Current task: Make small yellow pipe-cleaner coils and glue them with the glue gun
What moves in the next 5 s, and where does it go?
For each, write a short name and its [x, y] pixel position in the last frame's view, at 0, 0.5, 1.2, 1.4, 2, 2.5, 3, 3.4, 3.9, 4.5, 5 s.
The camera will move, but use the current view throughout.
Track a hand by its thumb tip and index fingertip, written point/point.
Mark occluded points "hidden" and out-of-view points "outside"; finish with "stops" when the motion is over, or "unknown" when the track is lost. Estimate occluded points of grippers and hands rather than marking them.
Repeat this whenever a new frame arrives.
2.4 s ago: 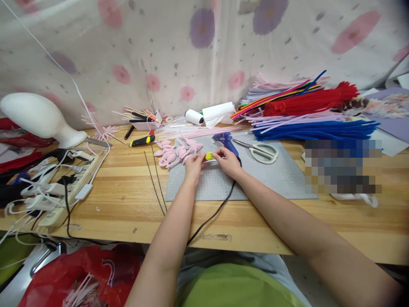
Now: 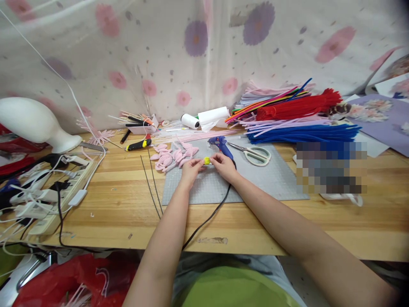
right hand: [209, 159]/[210, 162] [208, 159]/[208, 162] [214, 155]/[214, 160] [216, 153]/[218, 161] [213, 153]/[217, 165] [209, 158]/[212, 163] [211, 155]/[215, 164] [207, 159]/[210, 163] stops

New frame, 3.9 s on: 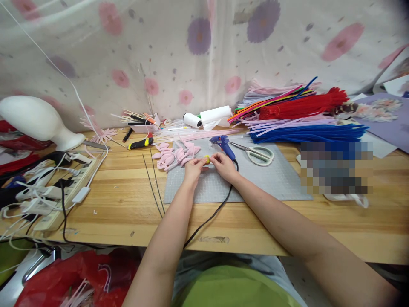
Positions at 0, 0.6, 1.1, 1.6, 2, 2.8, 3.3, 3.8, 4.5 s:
white-handled scissors: [253, 152] [253, 152] [253, 152] [251, 150] [250, 150] [224, 162] [219, 158] [221, 157] [252, 150]
right hand: [209, 157]/[211, 161] [208, 159]/[210, 162] [208, 159]/[209, 163] [258, 154]/[255, 150] [255, 157]/[259, 155] [227, 166]/[228, 155] [222, 163]/[224, 152] [225, 161]/[227, 157] [253, 153]/[259, 151]

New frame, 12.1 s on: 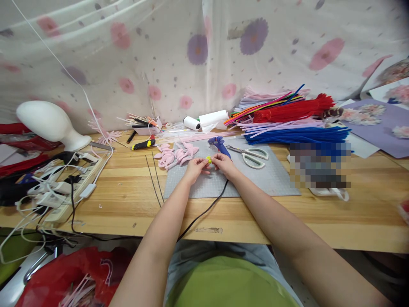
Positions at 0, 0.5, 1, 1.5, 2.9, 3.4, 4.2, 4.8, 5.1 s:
left hand: [211, 159]/[208, 162] [210, 158]/[209, 162] [210, 158]/[210, 160] [206, 156]/[206, 158] [202, 157]/[205, 157] [212, 158]/[210, 155] [212, 157]/[206, 157] [212, 160]/[203, 156] [213, 159]/[202, 154]
right hand: [208, 158]/[213, 161] [211, 158]/[213, 162] [209, 160]/[210, 162] [214, 158]/[213, 160] [231, 148]/[230, 151] [216, 156]/[215, 152] [212, 159]/[216, 154] [212, 157]/[215, 161] [212, 157]/[215, 161]

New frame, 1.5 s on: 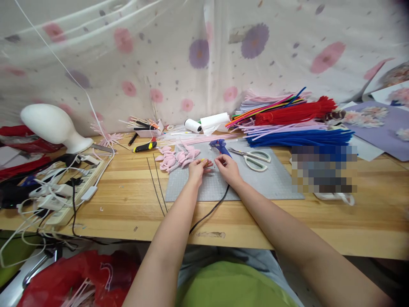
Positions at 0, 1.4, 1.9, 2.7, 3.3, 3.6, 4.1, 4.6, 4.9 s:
small yellow pipe-cleaner coil: [203, 160] hidden [214, 162] stops
right hand: [215, 161]/[215, 162] [233, 150]/[232, 154] [217, 159]/[216, 155] [214, 162]/[217, 157] [214, 160]/[217, 164] [214, 160]/[217, 164] [213, 164]/[210, 160] [213, 161]/[216, 164] [213, 162]/[216, 165]

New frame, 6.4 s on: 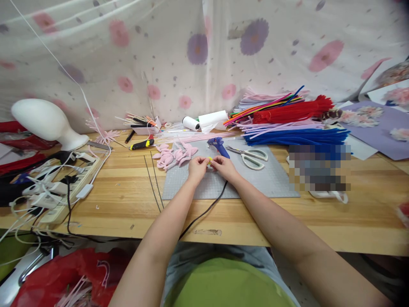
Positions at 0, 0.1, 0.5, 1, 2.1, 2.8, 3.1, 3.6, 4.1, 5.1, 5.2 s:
small yellow pipe-cleaner coil: [210, 159] [210, 159] [209, 160] [190, 160] [194, 157] [196, 154] [196, 153] [201, 158] [200, 160] hidden hidden
left hand: [210, 158]/[209, 161] [210, 158]/[209, 161] [210, 155]/[209, 159] [190, 155]/[190, 159] [185, 155]/[184, 151] [202, 161]/[207, 160] [195, 154]/[197, 150] [200, 159]/[197, 155] [200, 161]/[198, 156] [188, 157]/[188, 160] [189, 155]/[189, 161]
right hand: [208, 161]/[211, 164] [210, 161]/[212, 164] [211, 160]/[212, 163] [215, 163]/[212, 163] [223, 156]/[224, 161] [222, 157]/[224, 151] [223, 157]/[225, 152] [208, 159]/[210, 151] [204, 156]/[207, 156] [227, 147]/[231, 154] [234, 145]/[236, 152]

